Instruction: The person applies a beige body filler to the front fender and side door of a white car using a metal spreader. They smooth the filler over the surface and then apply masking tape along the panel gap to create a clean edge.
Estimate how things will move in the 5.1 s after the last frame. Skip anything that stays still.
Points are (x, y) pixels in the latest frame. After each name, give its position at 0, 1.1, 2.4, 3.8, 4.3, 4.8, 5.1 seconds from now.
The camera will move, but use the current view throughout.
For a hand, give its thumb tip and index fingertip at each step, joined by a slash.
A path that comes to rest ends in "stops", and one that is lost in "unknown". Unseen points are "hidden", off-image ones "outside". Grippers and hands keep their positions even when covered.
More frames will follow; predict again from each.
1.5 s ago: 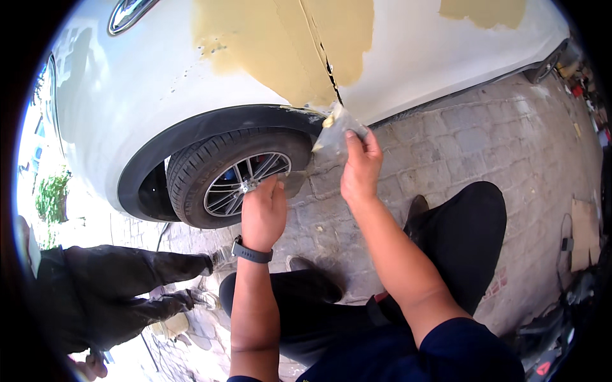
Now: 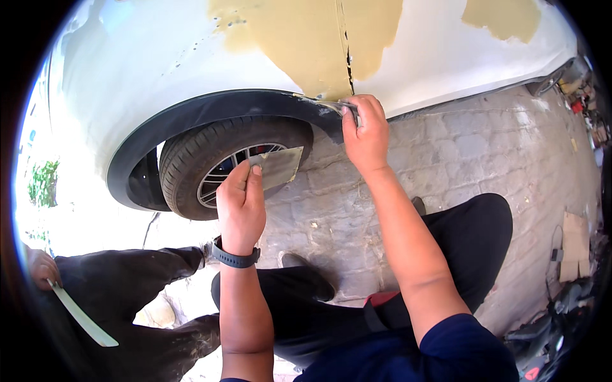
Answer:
metal filler spreader: (339, 107) (364, 96) (331, 188) (181, 216) (125, 203) hidden hidden
metal filler spreader: (277, 167) (293, 164) (226, 275) (176, 244) (126, 233) hidden hidden
long pale green flexible spreader: (82, 317) (82, 317) (82, 317) (209, 355) (205, 333) (192, 269) (337, 43)
left hand: (256, 166)/(256, 176) (272, 164)/(269, 177) (217, 306)/(213, 284) outside/(206, 376) (216, 356)/(208, 350) (192, 308)/(184, 293) (356, 74)/(353, 83)
right hand: (348, 110)/(350, 103) (368, 95)/(373, 90) (347, 171)/(333, 155) (183, 210)/(184, 196) (124, 198)/(132, 187) (354, 163)/(333, 152) (413, 102)/(391, 64)

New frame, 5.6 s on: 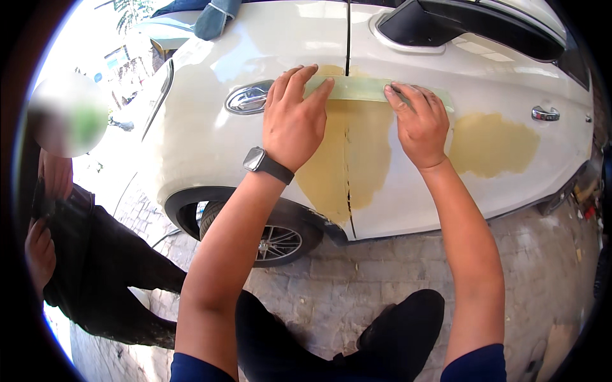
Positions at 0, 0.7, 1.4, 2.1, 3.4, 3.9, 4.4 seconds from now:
long pale green flexible spreader: (361, 91) (363, 90) (363, 91) (349, 156) (320, 226) (330, 228) (326, 221)
left hand: (318, 102)/(332, 80) (317, 100)/(330, 80) (322, 104)/(343, 85) (308, 172)/(324, 155) (303, 233)/(314, 224) (312, 240)/(325, 231) (308, 230)/(323, 222)
right hand: (403, 102)/(390, 90) (392, 100)/(383, 89) (387, 102)/(371, 88) (365, 164)/(354, 154) (329, 241)/(327, 229) (336, 246)/(337, 230) (334, 238)/(337, 221)

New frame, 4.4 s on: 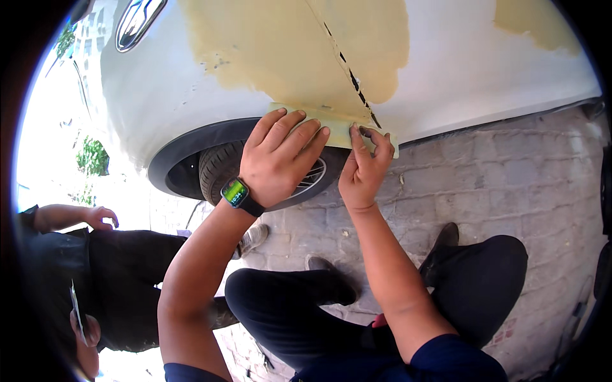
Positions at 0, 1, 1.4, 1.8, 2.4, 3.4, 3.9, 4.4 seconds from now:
metal filler spreader: hidden hidden hidden hidden hidden (92, 320) (97, 325) (150, 305)
metal filler spreader: hidden hidden hidden hidden hidden (85, 305) (89, 301) (153, 295)
long pale green flexible spreader: (336, 130) (319, 137) (303, 176) (405, 131) (444, 171) (199, 293) (203, 305) (194, 316)
left hand: (307, 151)/(325, 131) (289, 152)/(308, 135) (279, 185)/(288, 171) (302, 300)/(297, 275) (341, 318)/(348, 308) (211, 309)/(212, 293) (224, 319)/(222, 308) (200, 318)/(201, 298)
right hand: (356, 151)/(351, 126) (340, 153)/(336, 129) (324, 185)/(314, 169) (391, 160)/(391, 140) (445, 183)/(447, 162) (141, 366)/(131, 326) (89, 352)/(88, 328) (159, 342)/(139, 307)

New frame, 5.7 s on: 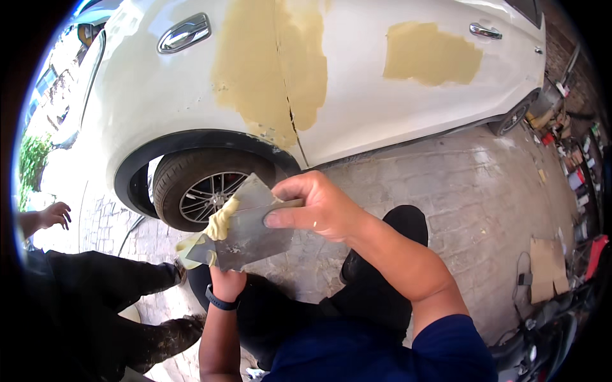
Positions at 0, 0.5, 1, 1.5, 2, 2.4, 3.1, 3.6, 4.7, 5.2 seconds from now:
metal filler spreader: (253, 234) (322, 198) (380, 158) (406, 124) (324, 177) (327, 175) (341, 178) (323, 189) (349, 181) (374, 148)
metal filler spreader: (239, 215) (309, 204) (367, 159) (394, 121) (301, 172) (306, 169) (301, 178) (306, 202) (316, 193) (323, 202)
long pale green flexible spreader: (189, 250) (119, 233) (88, 238) (74, 234) hidden hidden hidden hidden hidden hidden
left hand: (236, 246)/(228, 230) (119, 270)/(122, 249) (91, 265)/(94, 246) (82, 262)/(84, 242) (296, 206)/(298, 184) (295, 183)/(302, 177) (288, 187)/(295, 194) (307, 204)/(313, 193) (312, 205)/(316, 191) (300, 203)/(311, 198)
right hand: (270, 223)/(263, 213) (335, 212)/(332, 197) (393, 159)/(390, 154) (421, 129)/(418, 127) (341, 170)/(332, 165) (335, 169)/(331, 172) (351, 171)/(349, 164) (327, 186)/(323, 181) (351, 171)/(348, 169) (386, 151)/(389, 138)

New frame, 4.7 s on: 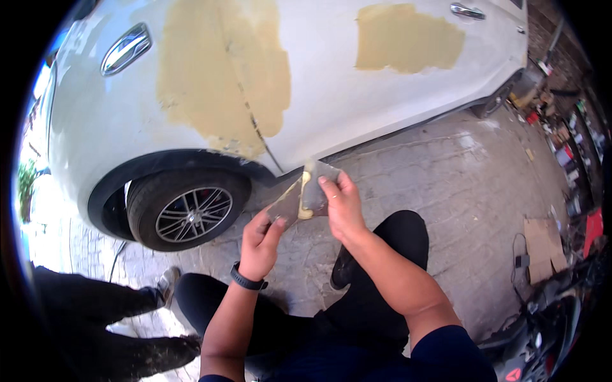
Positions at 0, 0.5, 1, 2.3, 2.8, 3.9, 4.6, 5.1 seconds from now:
metal filler spreader: (319, 188) (343, 152) (259, 199) (245, 52) (266, 138) (304, 217) (293, 80) outside
metal filler spreader: (286, 205) (292, 216) (246, 217) (229, 200) (227, 205) (252, 218) (226, 212) (246, 207)
left hand: (282, 222)/(285, 204) (268, 222)/(279, 213) (217, 214)/(233, 212) (204, 203)/(215, 193) (202, 209)/(209, 198) (224, 210)/(233, 200) (203, 206)/(212, 191) (218, 206)/(228, 195)
right hand: (321, 177)/(317, 174) (356, 153)/(357, 137) (270, 209)/(270, 202) (239, 38)/(249, 45) (266, 138)/(274, 138) (326, 219)/(316, 212) (298, 60)/(321, 78) outside

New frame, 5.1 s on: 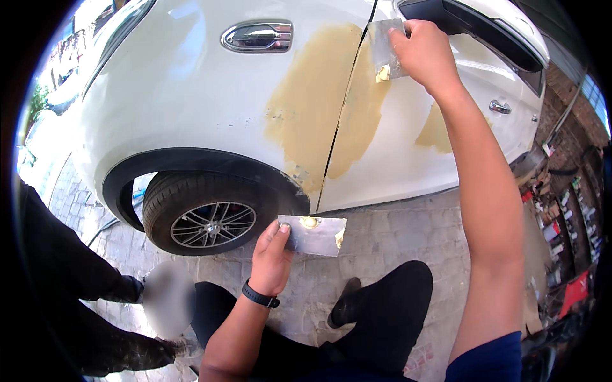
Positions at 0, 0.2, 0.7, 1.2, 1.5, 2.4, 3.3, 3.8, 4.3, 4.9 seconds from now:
metal filler spreader: (386, 50) (370, 79) (326, 188) (363, 232) (364, 253) (334, 214) (321, 212) (320, 207) (325, 193) (382, 253)
metal filler spreader: (313, 235) (308, 234) (303, 235) (330, 253) (335, 254) (278, 229) (290, 241) (293, 241) (301, 238) (330, 262)
left hand: (285, 227)/(297, 220) (280, 225)/(291, 217) (275, 227)/(286, 220) (307, 239)/(317, 239) (313, 241)/(322, 241) (257, 225)/(268, 211) (269, 233)/(277, 219) (272, 233)/(280, 219) (281, 232)/(291, 218) (304, 249)/(313, 249)
right hand: (391, 30)/(404, 46) (374, 62)/(385, 73) (330, 193)/(332, 195) (374, 238)/(373, 233) (374, 262)/(369, 251) (337, 216)/(338, 214) (325, 220)/(325, 215) (322, 215)/(322, 211) (328, 200)/(329, 196) (385, 264)/(384, 245)

